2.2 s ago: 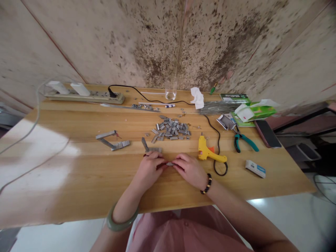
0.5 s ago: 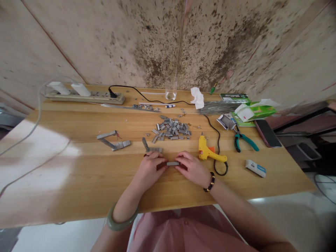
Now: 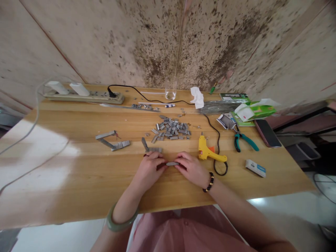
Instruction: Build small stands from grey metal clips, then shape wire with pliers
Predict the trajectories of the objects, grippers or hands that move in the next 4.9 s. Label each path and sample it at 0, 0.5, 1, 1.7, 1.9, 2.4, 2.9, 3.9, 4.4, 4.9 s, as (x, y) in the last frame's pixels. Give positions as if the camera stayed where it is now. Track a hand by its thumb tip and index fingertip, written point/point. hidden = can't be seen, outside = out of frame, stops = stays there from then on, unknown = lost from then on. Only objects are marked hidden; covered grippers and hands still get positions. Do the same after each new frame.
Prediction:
short flat grey metal staple strip: (172, 164) (172, 164) (172, 164) (172, 164) (172, 165) (172, 165) (171, 166) (173, 159) (178, 154) (178, 154)
left hand: (165, 164)/(169, 164) (166, 164)/(169, 164) (165, 164)/(169, 163) (165, 165)/(168, 164) (165, 164)/(168, 164) (165, 164)/(168, 163) (165, 159)/(168, 158) (163, 158)/(168, 154) (163, 159)/(167, 156) (163, 159)/(167, 157)
right hand: (176, 166)/(173, 164) (176, 166)/(173, 164) (176, 166)/(173, 164) (175, 167)/(173, 165) (175, 167)/(173, 164) (175, 167)/(173, 164) (175, 168)/(172, 165) (178, 160)/(175, 160) (183, 153)/(179, 159) (182, 153)/(179, 159)

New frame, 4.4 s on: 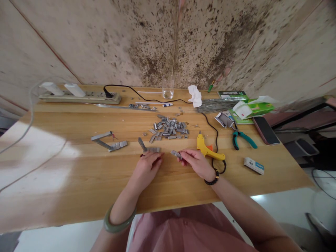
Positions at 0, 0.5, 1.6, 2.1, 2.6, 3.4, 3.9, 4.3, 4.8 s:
short flat grey metal staple strip: (176, 154) (176, 154) (170, 161) (171, 161) (171, 161) stops
right hand: (180, 153)/(177, 158) (180, 153)/(177, 158) (174, 164)/(171, 162) (174, 163)/(171, 161) (174, 163)/(171, 162) (174, 162)/(172, 161) stops

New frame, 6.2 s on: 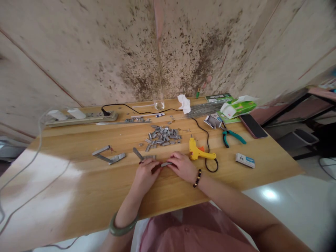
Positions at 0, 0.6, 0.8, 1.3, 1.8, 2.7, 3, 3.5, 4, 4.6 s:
left hand: (160, 166)/(162, 164) (160, 166)/(162, 164) (160, 167)/(163, 165) (160, 167)/(162, 164) (161, 166)/(163, 166) (161, 166)/(163, 163) (161, 166)/(163, 165) (161, 166)/(163, 166) (162, 165)/(163, 162) (125, 158)/(128, 152)

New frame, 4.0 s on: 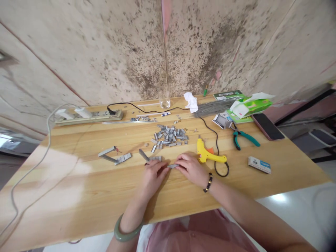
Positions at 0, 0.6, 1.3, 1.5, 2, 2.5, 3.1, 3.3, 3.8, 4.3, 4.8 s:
short flat grey metal staple strip: (173, 166) (171, 165) (172, 164) (171, 161) (169, 161) (178, 143) (143, 152) stops
left hand: (168, 167)/(169, 164) (130, 160)/(133, 154) (138, 152)/(143, 143) (137, 153)/(142, 143) (133, 152)/(141, 142) (133, 151)/(143, 144) (133, 151)/(143, 147) (134, 151)/(142, 147) (140, 154)/(142, 148) stops
right hand: (176, 167)/(174, 167) (176, 166)/(174, 165) (176, 165)/(173, 163) (176, 163)/(174, 161) (173, 162)/(173, 165) (181, 146)/(182, 148) (150, 153)/(147, 151) stops

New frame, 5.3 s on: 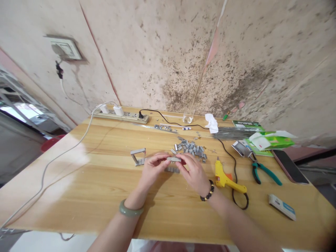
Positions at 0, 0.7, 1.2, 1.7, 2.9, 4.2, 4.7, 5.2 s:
short flat grey metal staple strip: (174, 159) (174, 159) (174, 159) (174, 159) (172, 193) (186, 194) stops
yellow hot glue gun: (224, 178) (224, 178) (224, 178) (224, 178) (224, 178) (221, 175) (208, 173) (187, 174)
left hand: (170, 161)/(169, 157) (169, 161)/(168, 157) (169, 161)/(168, 157) (169, 161)/(168, 157) (162, 156)/(167, 154) (173, 165)/(172, 163) stops
right hand: (178, 163)/(174, 158) (178, 163)/(174, 157) (178, 163)/(174, 157) (177, 163)/(175, 157) (174, 195)/(173, 193) (234, 185)/(224, 171) (207, 179)/(205, 173) (185, 181)/(187, 181)

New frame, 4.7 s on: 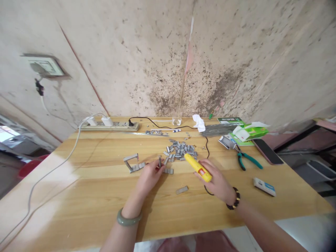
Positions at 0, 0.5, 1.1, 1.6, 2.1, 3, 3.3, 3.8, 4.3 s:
yellow hot glue gun: (197, 167) (178, 171) stops
left hand: (165, 166)/(165, 165) (165, 166)/(165, 166) (164, 166)/(164, 168) (164, 166)/(161, 172) (164, 166)/(162, 171) (163, 167)/(165, 166) (163, 167)/(165, 165) (164, 167)/(165, 167) (164, 167)/(163, 169)
right hand: (197, 173)/(195, 168) (178, 178)/(180, 177) (176, 176)/(180, 178) (176, 177)/(180, 179) stops

